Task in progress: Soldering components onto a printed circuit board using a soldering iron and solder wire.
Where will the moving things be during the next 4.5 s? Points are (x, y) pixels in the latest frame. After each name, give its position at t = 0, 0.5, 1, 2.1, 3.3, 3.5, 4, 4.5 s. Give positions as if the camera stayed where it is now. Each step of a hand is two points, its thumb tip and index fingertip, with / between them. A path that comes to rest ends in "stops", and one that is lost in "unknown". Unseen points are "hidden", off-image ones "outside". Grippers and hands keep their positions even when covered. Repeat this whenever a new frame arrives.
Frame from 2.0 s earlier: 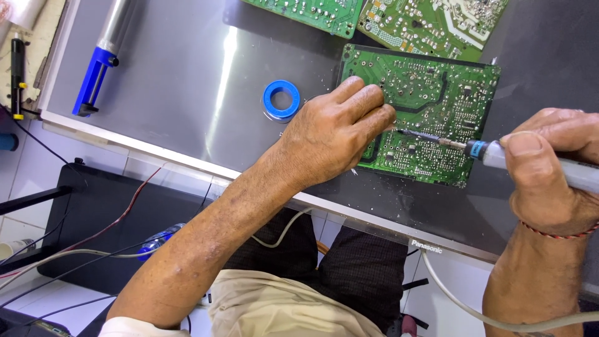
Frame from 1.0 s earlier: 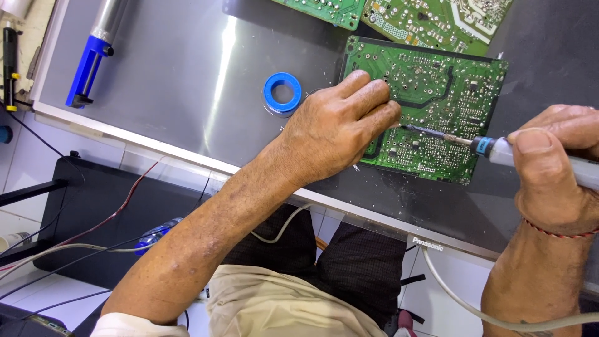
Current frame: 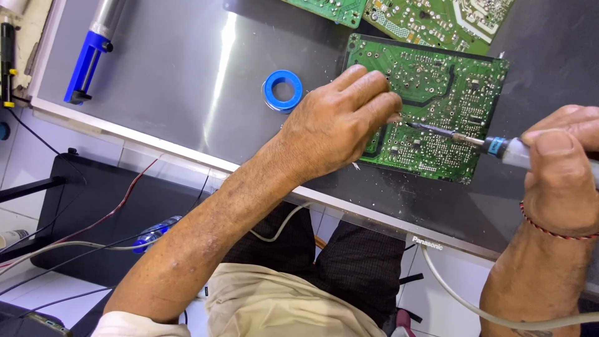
grey soldering iron with blue collar: (511, 151) (526, 147) (506, 145) (497, 148) (497, 148) (502, 148) (511, 144) (504, 144)
thin piece of solder wire: (400, 119) (394, 97) (386, 120) (395, 122) (393, 123) (394, 122) (395, 119) (397, 119)
left hand: (398, 111)/(389, 109) (386, 95)/(383, 90) (386, 116)/(375, 106) (398, 111)/(380, 111) (397, 111)/(378, 111) (398, 110)/(377, 111) (392, 105)/(379, 110) (392, 101)/(380, 111)
right hand: (539, 136)/(545, 148) (562, 129)/(559, 145) (540, 125)/(553, 140) (523, 131)/(525, 141) (522, 129)/(525, 141) (525, 131)/(530, 141) (541, 128)/(546, 144) (532, 125)/(536, 141)

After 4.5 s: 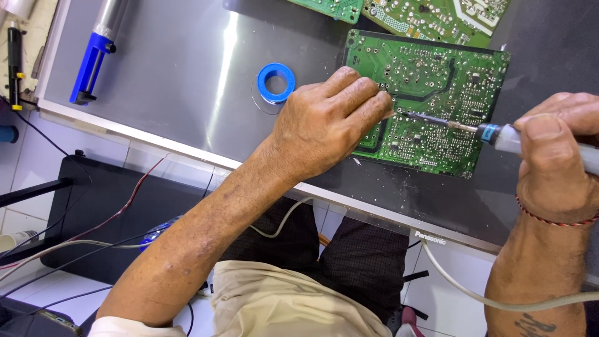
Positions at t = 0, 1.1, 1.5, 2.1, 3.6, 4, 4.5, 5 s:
right hand: (532, 117)/(536, 134) (524, 119)/(538, 136) (527, 118)/(539, 134) (538, 122)/(536, 133) (528, 114)/(543, 131) (523, 114)/(528, 135) (521, 118)/(525, 142) (523, 120)/(527, 141)

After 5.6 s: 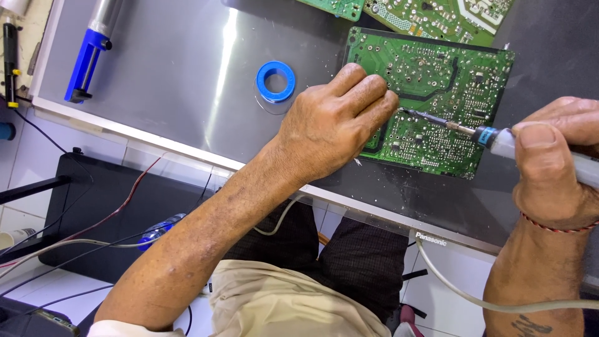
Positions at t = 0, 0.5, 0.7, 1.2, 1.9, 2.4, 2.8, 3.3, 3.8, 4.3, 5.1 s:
grey soldering iron with blue collar: (501, 142) (502, 142) (500, 142) (499, 141) (502, 143) (500, 141) (501, 140) (502, 139) (543, 137) (536, 130) (509, 137)
left hand: (384, 92)/(386, 98) (387, 93)/(387, 97) (385, 91)/(386, 98) (385, 90)/(384, 99) (384, 90)/(385, 99) (379, 87)/(381, 101) (389, 92)/(385, 98) (388, 91)/(386, 96) (393, 97)/(387, 90) (390, 103)/(386, 98) (401, 98)/(395, 97)
right hand: (529, 123)/(531, 140) (530, 122)/(528, 133) (525, 119)/(528, 137) (528, 123)/(529, 136) (531, 124)/(532, 141) (529, 122)/(534, 143) (530, 120)/(534, 141) (532, 119)/(538, 141) (573, 122)/(570, 143) (576, 101)/(595, 129) (538, 117)/(564, 138)

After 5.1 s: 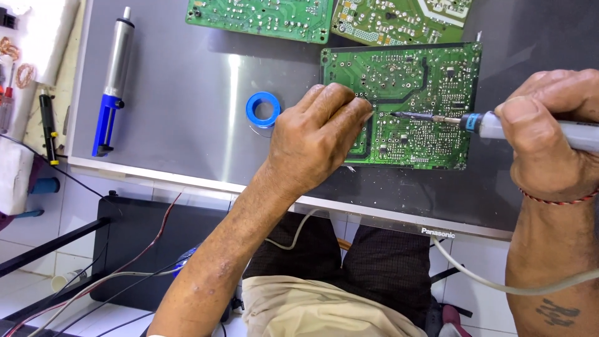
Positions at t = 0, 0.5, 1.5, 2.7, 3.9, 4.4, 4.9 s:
grey soldering iron with blue collar: (489, 124) (497, 122) (474, 120) (478, 119) (473, 114) (477, 114) (478, 115)
thin piece of solder wire: (373, 112) (357, 111) (357, 108) (357, 109) (358, 101) stops
left hand: (370, 109)/(365, 108) (351, 112)/(347, 108) (353, 103)/(346, 105) (352, 101)/(344, 105) (352, 95)/(345, 100) (351, 94)/(344, 99) (354, 98)/(345, 100)
right hand: (512, 101)/(540, 117) (528, 101)/(541, 111) (499, 99)/(520, 110) (502, 97)/(517, 110) (500, 95)/(520, 105) (502, 94)/(522, 108) (506, 96)/(527, 108)

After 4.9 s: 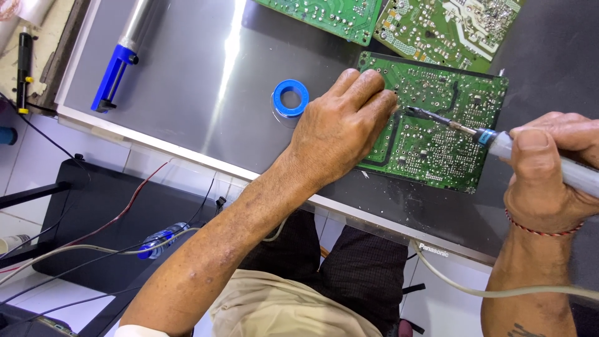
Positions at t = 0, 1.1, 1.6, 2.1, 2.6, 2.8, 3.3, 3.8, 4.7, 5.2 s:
grey soldering iron with blue collar: (500, 144) (495, 141) (495, 142) (487, 139) (486, 139) (488, 139) (487, 139) (486, 140) (480, 141) (481, 141)
thin piece of solder wire: (399, 108) (398, 103) (392, 101) (390, 102) (390, 103) (390, 102) (391, 104) (390, 105) stops
left hand: (396, 103)/(385, 104) (392, 100)/(387, 98) (388, 99)/(378, 98) (386, 100)/(376, 99) (386, 101)/(376, 100) (387, 102)/(377, 101) (386, 102)/(377, 102) stops
right hand: (531, 131)/(546, 145) (520, 125)/(538, 147) (520, 123)/(537, 147) (510, 122)/(528, 143) (511, 122)/(525, 144) (510, 123)/(530, 142) (511, 122)/(531, 141) (508, 124)/(529, 144) (502, 124)/(517, 146) (504, 125)/(521, 147)

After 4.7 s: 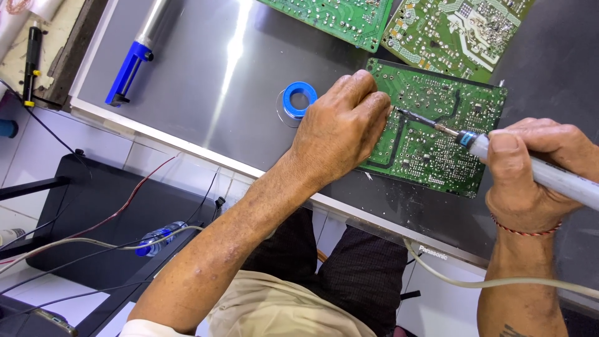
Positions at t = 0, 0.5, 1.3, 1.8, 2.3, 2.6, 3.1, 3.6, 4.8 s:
grey soldering iron with blue collar: (481, 147) (482, 147) (488, 147) (477, 146) (477, 146) (476, 146) (474, 146) (475, 145) (468, 145)
left hand: (389, 107)/(381, 107) (389, 109)/(380, 109) (383, 107)/(375, 109) (384, 107)/(377, 107) (384, 107)/(375, 106) (377, 106)/(377, 105) (376, 106)/(374, 108) (378, 104)/(376, 103) (355, 109)/(369, 102)
right hand: (503, 131)/(516, 153) (504, 132)/(519, 154) (513, 132)/(529, 148) (496, 132)/(514, 151) (497, 135)/(511, 150) (494, 133)/(512, 150) (494, 133)/(510, 150) (493, 133)/(510, 150) (482, 135)/(498, 145)

